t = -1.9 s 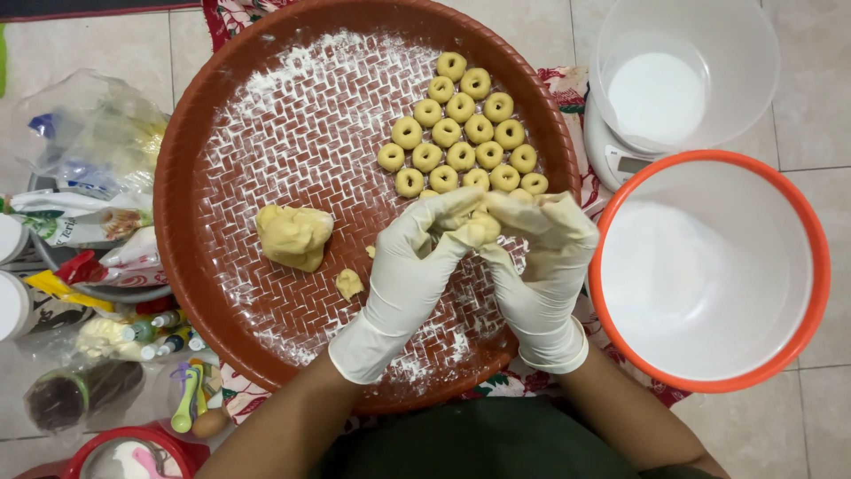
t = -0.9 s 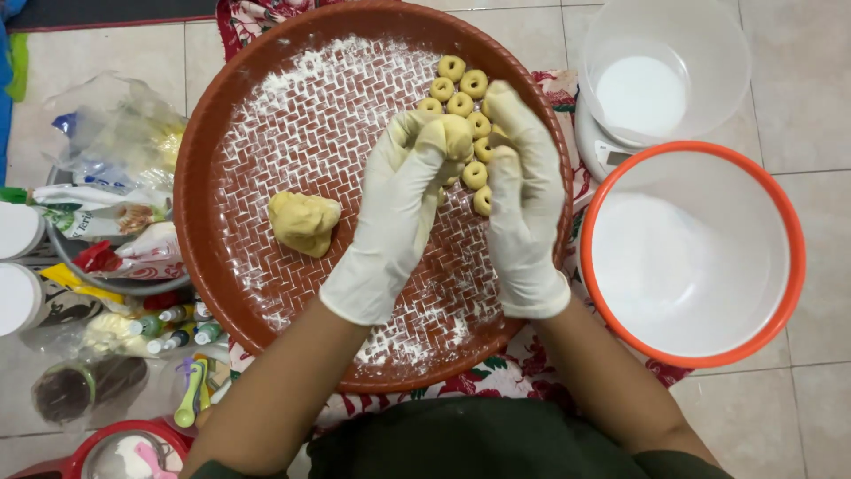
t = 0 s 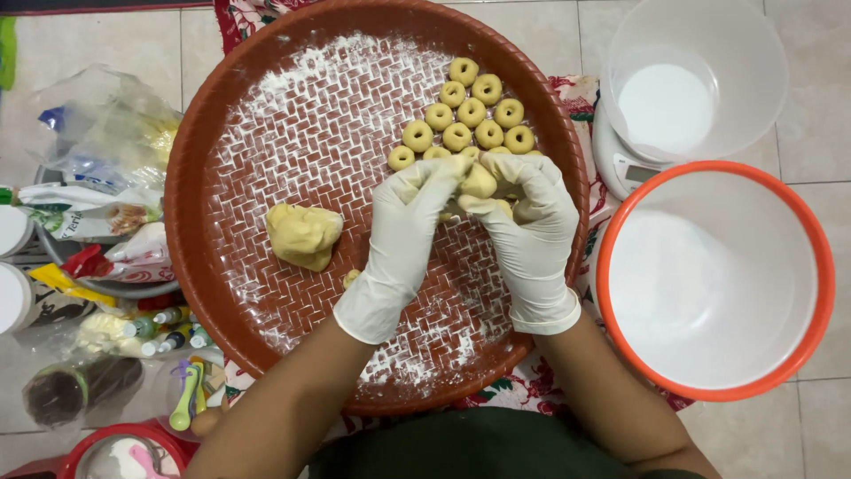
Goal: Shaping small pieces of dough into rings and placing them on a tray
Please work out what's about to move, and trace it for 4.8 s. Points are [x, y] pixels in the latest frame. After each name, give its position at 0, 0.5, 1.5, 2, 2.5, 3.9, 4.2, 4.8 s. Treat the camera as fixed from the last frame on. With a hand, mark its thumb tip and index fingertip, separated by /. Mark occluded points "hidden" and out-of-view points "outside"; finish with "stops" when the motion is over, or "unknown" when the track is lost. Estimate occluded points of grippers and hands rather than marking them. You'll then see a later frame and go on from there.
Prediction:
small dough piece shaped into a ring: [477, 180] [476, 179] [476, 174] [486, 180] [478, 190] [463, 180] [462, 185] [498, 179]
left hand: [462, 160]/[469, 161] [463, 161]/[469, 167] [467, 171]/[460, 146] [485, 177]/[475, 167] [474, 171]/[476, 167] [455, 174]/[444, 164] [452, 172]/[444, 163] [486, 188]/[482, 156]
right hand: [461, 193]/[490, 160] [475, 187]/[495, 159] [488, 180]/[505, 162] [503, 163]/[517, 156] [503, 165]/[527, 165] [467, 185]/[504, 160] [459, 201]/[503, 166] [491, 189]/[541, 163]

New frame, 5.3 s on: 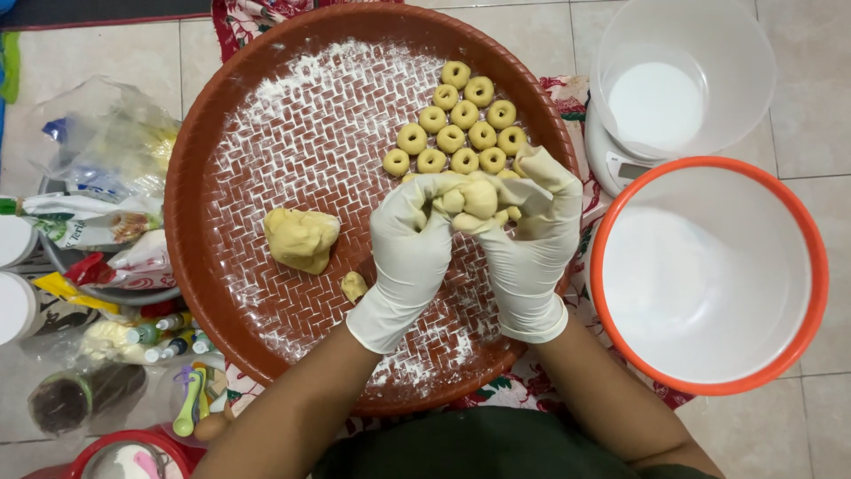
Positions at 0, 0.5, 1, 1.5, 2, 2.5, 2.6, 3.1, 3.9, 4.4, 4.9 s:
small dough piece shaped into a ring: [479, 198] [471, 201] [479, 194] [469, 185] [460, 187] [468, 189] [477, 184] [476, 177] [471, 189] [463, 195] [474, 195]
left hand: [458, 185]/[463, 188] [455, 175]/[462, 189] [447, 171]/[490, 186] [449, 177]/[458, 181] [442, 172]/[439, 181] [447, 168]/[454, 159] [448, 175]/[457, 165] [461, 174]/[464, 145] [451, 170]/[462, 164] [459, 177]/[463, 176] [458, 172]/[460, 167]
right hand: [456, 208]/[527, 158] [451, 208]/[511, 166] [467, 196]/[520, 154] [460, 192]/[541, 134] [444, 197]/[480, 152] [454, 195]/[509, 162] [464, 194]/[535, 159] [472, 192]/[529, 163] [466, 200]/[513, 177] [451, 205]/[509, 179] [460, 196]/[506, 167]

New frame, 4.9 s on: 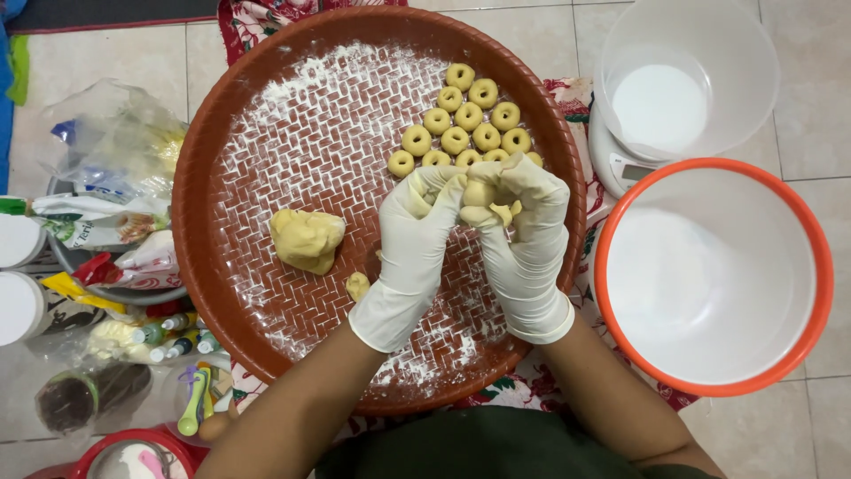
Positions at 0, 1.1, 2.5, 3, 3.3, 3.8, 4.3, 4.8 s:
small dough piece shaped into a ring: [477, 194] [474, 184] [469, 181] [473, 175] [465, 183] [470, 186] [479, 183] [488, 171]
left hand: [461, 172]/[464, 167] [497, 190]/[484, 180] [474, 182]/[475, 193] [483, 174]/[481, 185] [480, 183]/[469, 190] [478, 192]/[478, 189] [494, 192]/[487, 183] [482, 182]/[477, 168]
right hand: [464, 196]/[510, 167] [466, 181]/[512, 148] [482, 179]/[523, 145] [492, 176]/[529, 149] [501, 176]/[525, 154] [496, 172]/[523, 151] [507, 164]/[533, 148] [510, 169]/[538, 148]

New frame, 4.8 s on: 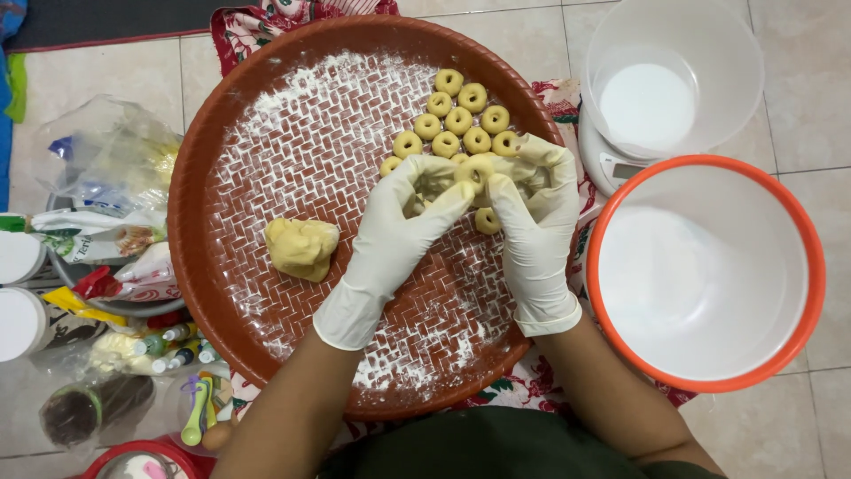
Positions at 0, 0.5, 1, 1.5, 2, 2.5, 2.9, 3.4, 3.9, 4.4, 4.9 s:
small dough piece shaped into a ring: [476, 174] [457, 167] [460, 230] [461, 219] stops
large lump of yellow dough: [300, 247] [300, 247] [300, 247] [300, 247] [300, 247] [300, 247] [307, 252] [322, 254] [370, 257] [374, 259] [381, 251]
left hand: [470, 185]/[465, 172] [442, 178]/[447, 175] [450, 223]/[444, 218] [457, 226]/[449, 205] [367, 274]/[286, 177] [315, 237]/[306, 185] [329, 286]/[302, 204] [345, 269]/[320, 206] [386, 265]/[368, 208] [383, 249]/[378, 225] [385, 241]/[380, 235]
right hand: [498, 171]/[525, 150] [507, 160]/[529, 136] [542, 163]/[570, 151] [534, 167]/[562, 152] [457, 204]/[451, 201] [355, 316]/[366, 257] [354, 303]/[351, 294] [388, 274]/[386, 270] [377, 265]/[377, 239] [379, 285]/[383, 286] [379, 295]/[388, 303]

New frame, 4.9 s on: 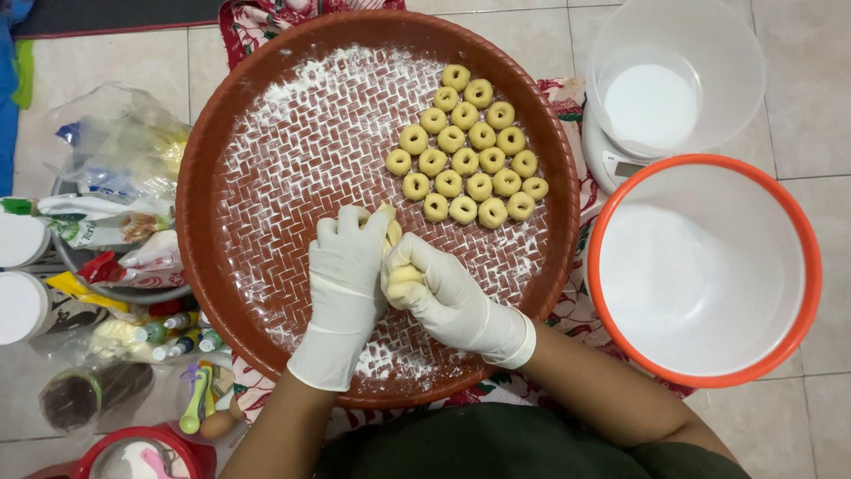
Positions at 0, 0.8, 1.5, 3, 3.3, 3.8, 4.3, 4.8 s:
large lump of yellow dough: [384, 239] [381, 236] [294, 235] stops
small ball of yellow dough: [403, 278] [417, 296] [472, 218] [475, 223] [449, 217] [472, 218] [445, 192] [468, 218]
left hand: [387, 232]/[382, 226] [386, 232]/[379, 228] [372, 279]/[306, 179] [383, 173]/[406, 159] [381, 178]/[404, 164] [379, 178]/[402, 168] [381, 179]/[403, 173] [425, 186]/[415, 174]
right hand: [383, 281]/[391, 290] [399, 295]/[395, 318] [473, 181]/[463, 228] [502, 173]/[479, 231] [472, 170]/[443, 203] [493, 164]/[477, 208] [469, 164]/[444, 165] [481, 165]/[442, 189]

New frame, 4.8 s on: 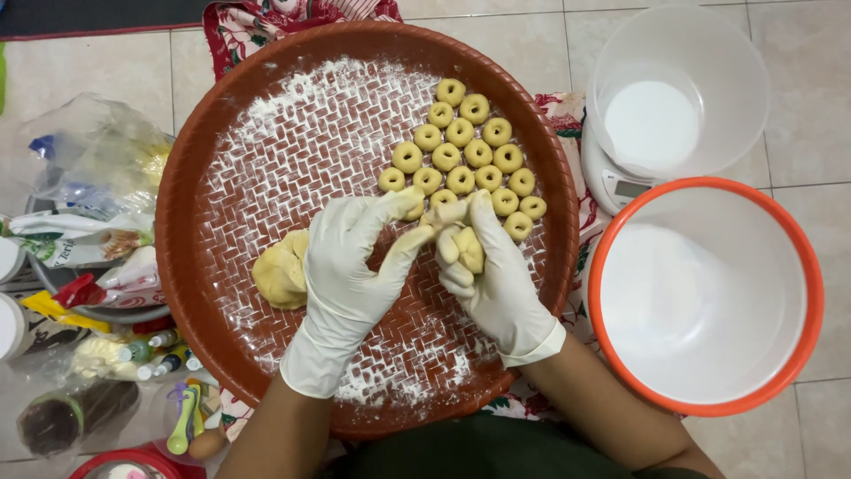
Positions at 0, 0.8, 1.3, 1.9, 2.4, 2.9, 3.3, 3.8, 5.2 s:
small ball of yellow dough: [467, 249] [448, 288] [463, 266] [452, 245] [471, 262] [464, 243] [477, 261] [461, 243] [428, 230]
left hand: [423, 221]/[412, 209] [368, 196]/[367, 203] [394, 207]/[395, 209] [387, 204]/[395, 218] [388, 204]/[393, 215] [387, 203]/[395, 219] [386, 204]/[393, 218] [386, 204]/[395, 219] [427, 239]/[420, 217]
right hand: [480, 194]/[440, 219] [428, 242]/[391, 207] [470, 200]/[448, 245] [464, 202]/[446, 218] [482, 195]/[465, 253] [480, 195]/[454, 214] [485, 194]/[486, 262] [470, 200]/[445, 219] [427, 228]/[428, 203]

